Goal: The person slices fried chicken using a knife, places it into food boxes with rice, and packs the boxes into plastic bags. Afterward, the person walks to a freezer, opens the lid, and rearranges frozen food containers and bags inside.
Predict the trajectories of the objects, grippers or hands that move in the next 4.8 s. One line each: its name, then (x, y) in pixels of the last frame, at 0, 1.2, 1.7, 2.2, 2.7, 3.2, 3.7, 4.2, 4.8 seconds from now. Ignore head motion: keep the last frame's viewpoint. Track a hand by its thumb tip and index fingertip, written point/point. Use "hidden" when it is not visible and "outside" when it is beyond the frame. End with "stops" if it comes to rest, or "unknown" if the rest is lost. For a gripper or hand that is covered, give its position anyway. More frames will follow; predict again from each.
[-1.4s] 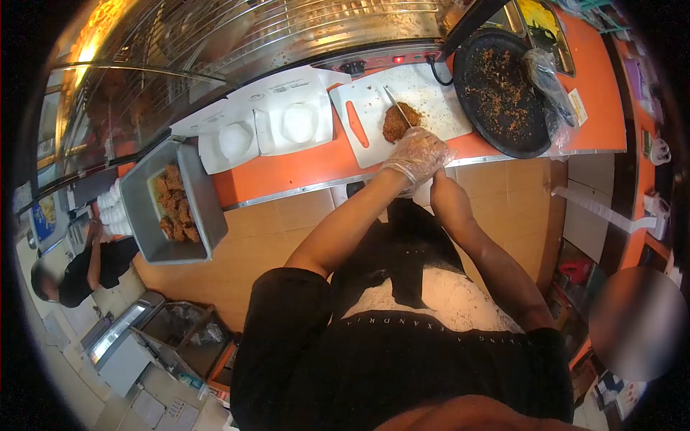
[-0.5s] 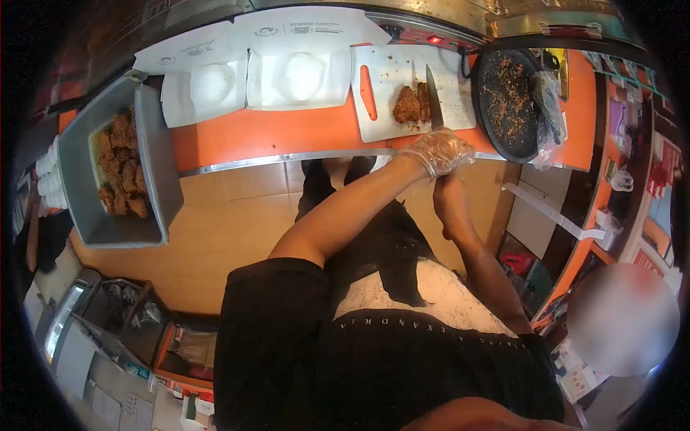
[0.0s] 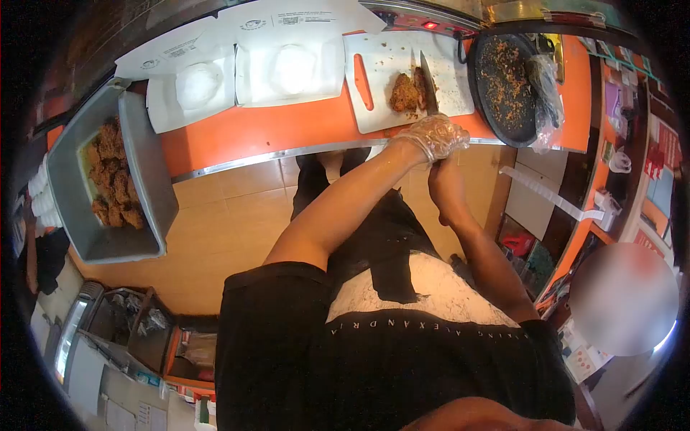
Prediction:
red-handled knife: (433, 112) (429, 121) (423, 108) (417, 123) (411, 120) (458, 120) (455, 124) (453, 119) (452, 116)
left hand: (457, 143)/(460, 142) (459, 153)/(464, 150) (447, 138)/(451, 133) (447, 151)/(450, 146) (447, 152)/(440, 146) (477, 153)/(484, 151) (471, 156)/(478, 152) (471, 151)/(478, 147) (480, 140)/(479, 138)
right hand: (438, 159)/(440, 159) (440, 169)/(438, 175) (434, 154)/(430, 152) (428, 172)/(427, 170) (417, 168)/(414, 170) (461, 168)/(462, 165) (459, 168)/(461, 166) (459, 166)/(460, 166) (463, 160)/(464, 153)

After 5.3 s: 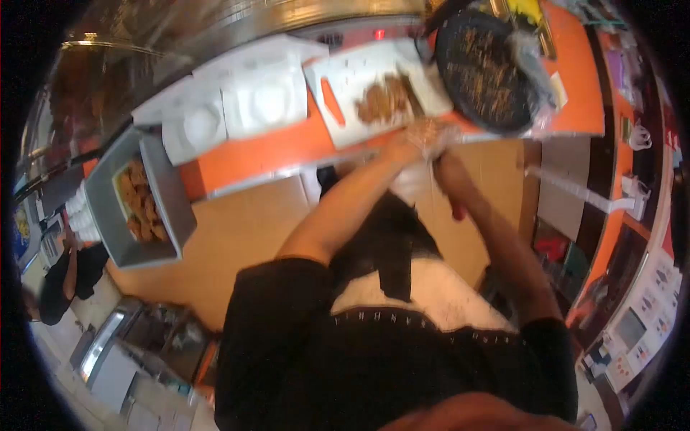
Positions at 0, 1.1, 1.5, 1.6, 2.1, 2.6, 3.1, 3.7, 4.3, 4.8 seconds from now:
red-handled knife: (422, 119) (464, 148) (459, 140) (460, 140) (459, 137) (458, 139) (458, 140) (457, 141) (434, 137) (400, 103)
fried chicken piece: (385, 100) (397, 87) (383, 88) (385, 88) (387, 88) (392, 88) (387, 89) (386, 87) (381, 83) (290, 93)
left hand: (456, 143)/(454, 135) (385, 62)/(374, 50) (358, 67)/(356, 62) (359, 67)/(358, 62) (367, 70)/(363, 65) (383, 70)/(375, 66) (382, 72)/(375, 68) (387, 65)/(369, 62) (404, 96)/(373, 59) (267, 96)/(245, 96)
right hand: (432, 160)/(434, 161) (475, 158)/(467, 156) (471, 148)/(461, 143) (470, 148)/(461, 144) (470, 144)/(461, 140) (468, 147)/(458, 139) (468, 145)/(458, 139) (466, 144)/(455, 140) (437, 139)/(425, 130) (399, 104)/(384, 96)

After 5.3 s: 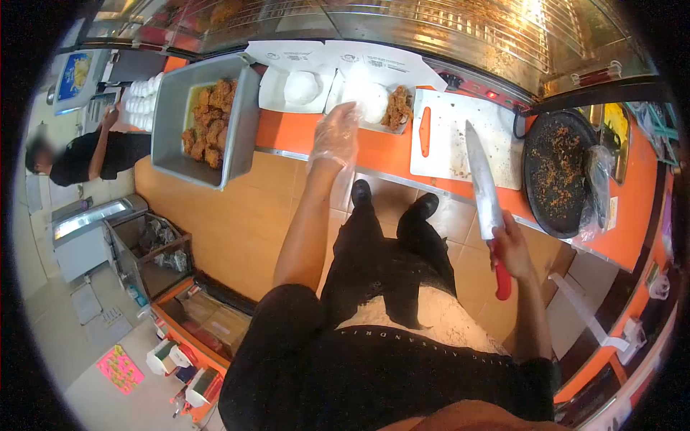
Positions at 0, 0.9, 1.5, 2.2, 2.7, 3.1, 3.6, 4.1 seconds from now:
red-handled knife: (488, 210) (411, 210) (404, 222) (475, 259) (503, 244) (493, 176) (484, 170) (495, 163)
fried chicken piece: hidden (210, 155) (168, 137) (300, 127) (484, 146) (473, 148) stops
left hand: (358, 116)/(353, 108) (199, 168)/(207, 151) (151, 141)/(161, 124) (266, 106)/(320, 106) (494, 160)/(485, 128) (503, 205)/(509, 193) (501, 196)/(499, 192) (513, 197)/(510, 192)
right hand: (495, 229)/(491, 213) (398, 235)/(418, 227) (387, 247)/(414, 240) (467, 277)/(476, 269) (495, 263)/(497, 259) (494, 218)/(498, 215) (492, 212)/(494, 208) (497, 210)/(503, 202)

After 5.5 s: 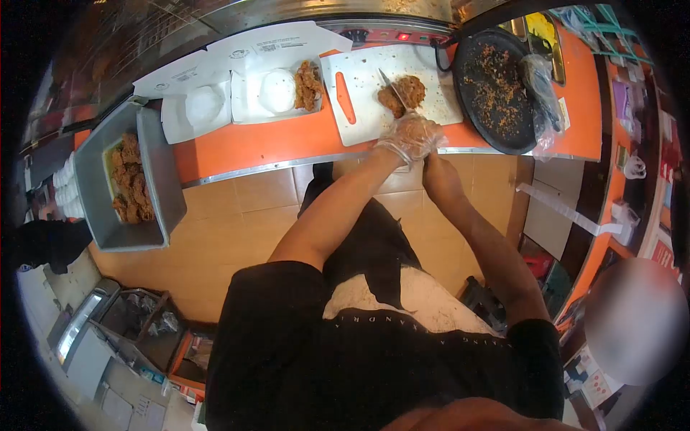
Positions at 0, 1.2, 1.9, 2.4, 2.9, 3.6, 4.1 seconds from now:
red-handled knife: (412, 116) (404, 120) (404, 124) (458, 180) (425, 197) (421, 163) (266, 146)
fried chicken piece: (401, 96) (401, 96) (401, 96) (409, 100) (402, 88) (392, 88) (211, 94)
left hand: (441, 147)/(434, 147) (431, 150)/(431, 144) (432, 137)/(428, 138) (391, 129)/(434, 96) (427, 92)/(413, 59) (408, 105)/(395, 65) (201, 96)/(190, 89)
right hand: (428, 166)/(428, 160) (428, 169)/(429, 167) (421, 167)/(419, 165) (457, 198)/(451, 196) (429, 211)/(419, 207) (423, 160)/(412, 153) (256, 145)/(256, 142)

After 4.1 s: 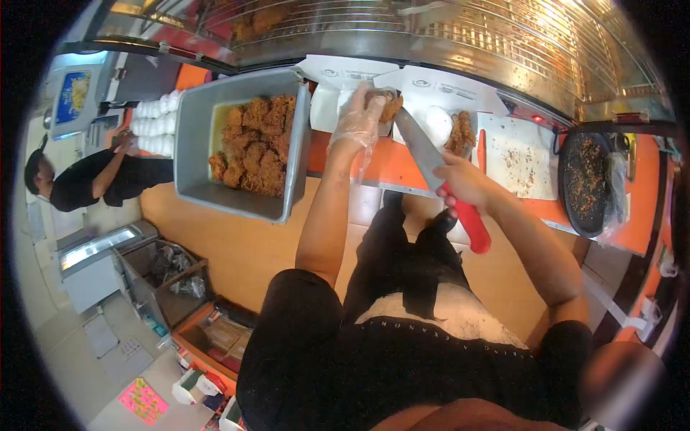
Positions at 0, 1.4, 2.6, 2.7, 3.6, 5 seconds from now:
red-handled knife: (436, 175) (542, 176) stops
white food box with rice: (440, 126) (440, 126) (440, 126) (440, 126) (440, 126) (438, 163)
left hand: (381, 103)/(362, 90) (539, 177)/(523, 151) (647, 149)/(642, 132) (647, 136)/(641, 123) (638, 143)/(632, 124) (419, 150)/(413, 120)
right hand: (436, 171)/(428, 168) (552, 231)/(558, 220) (613, 204)/(620, 197) (616, 202)/(623, 194) (639, 139)/(649, 133) (475, 158)/(472, 137)

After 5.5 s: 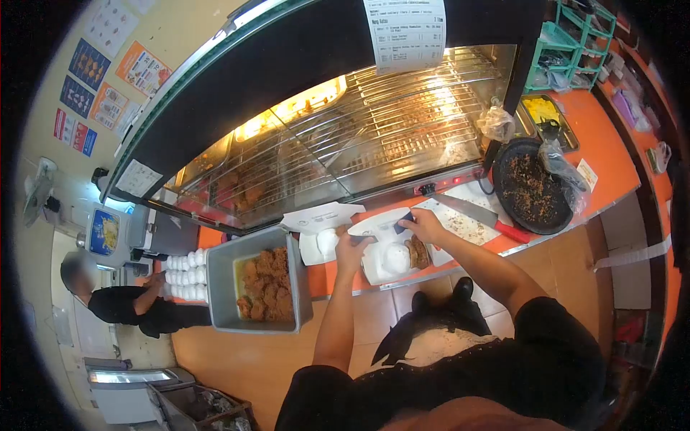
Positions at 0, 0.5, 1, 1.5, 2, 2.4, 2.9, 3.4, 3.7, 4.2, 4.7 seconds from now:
white food box with rice: (394, 255) (390, 242) stops
dark sauce packet: hidden hidden hidden hidden hidden (609, 129) (581, 305) (406, 338) (308, 251) (324, 227) hidden
dark sauce packet: hidden hidden hidden hidden hidden (604, 138) (578, 271) (385, 227) stops
dark sauce packet: hidden hidden hidden hidden hidden (616, 137) (593, 269) (479, 246) (398, 230) (411, 255) (530, 252)
left hand: (371, 240)/(362, 233) (348, 236)/(338, 220) (507, 299)/(503, 300) (562, 260)/(558, 264) (597, 249)/(593, 256) (616, 233)/(609, 237) (581, 305)/(580, 307) (407, 335)/(406, 337) (310, 251)/(305, 250) (324, 231)/(326, 228) (319, 237)/(321, 228)
right hand: (401, 225)/(400, 216) (429, 199)/(419, 185) (614, 256)/(607, 267) (592, 67)/(593, 67) (581, 52)/(578, 52) (611, 130)/(607, 133) (586, 276)/(582, 279) (393, 231)/(388, 229) (398, 234)/(391, 224) (413, 252)/(417, 245) (546, 248)/(545, 243)

